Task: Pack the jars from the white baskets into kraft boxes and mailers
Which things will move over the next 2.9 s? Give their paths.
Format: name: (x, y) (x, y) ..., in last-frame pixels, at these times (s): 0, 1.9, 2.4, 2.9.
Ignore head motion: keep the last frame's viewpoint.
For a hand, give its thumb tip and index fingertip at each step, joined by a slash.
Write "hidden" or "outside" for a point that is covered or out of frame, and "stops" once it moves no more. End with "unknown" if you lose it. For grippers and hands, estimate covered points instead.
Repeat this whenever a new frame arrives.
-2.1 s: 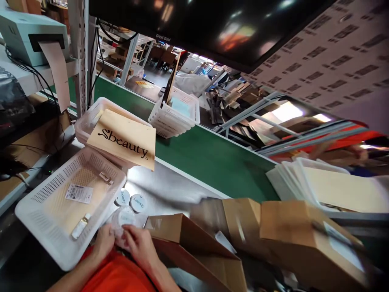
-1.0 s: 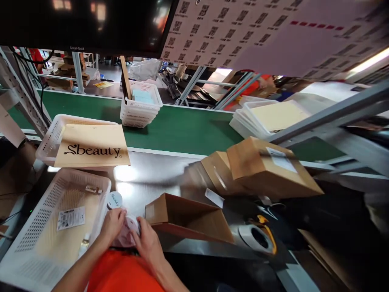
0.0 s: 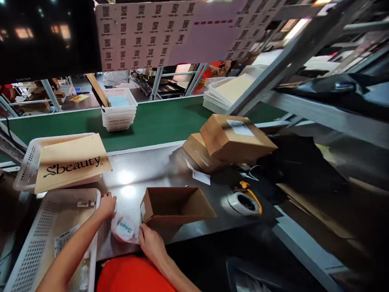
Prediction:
white round jar: (113, 206) (121, 225) (119, 227) (215, 222)
bubble wrap pouch: (126, 228) (122, 226) (120, 230) (209, 222)
left hand: (117, 208)/(116, 200) (116, 219)/(112, 213) unknown
right hand: (142, 230)/(139, 229) (135, 220)/(133, 224) (121, 242)/(124, 218) (221, 207)/(185, 196)

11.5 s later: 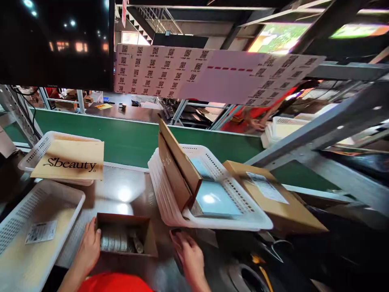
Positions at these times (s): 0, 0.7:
small kraft box: (125, 236) (126, 227)
white handheld scanner: (178, 246) (183, 253)
left hand: (96, 226)/(97, 216) (118, 224)/(113, 198)
right hand: (177, 231)/(176, 231) (137, 229)/(135, 218)

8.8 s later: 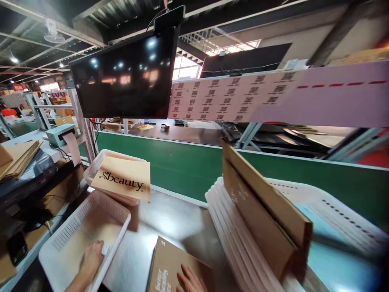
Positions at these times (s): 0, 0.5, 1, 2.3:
white shipping label: (104, 250) outside outside outside
left hand: (101, 247)/(104, 245) outside/(163, 266) (191, 287)/(185, 284) outside

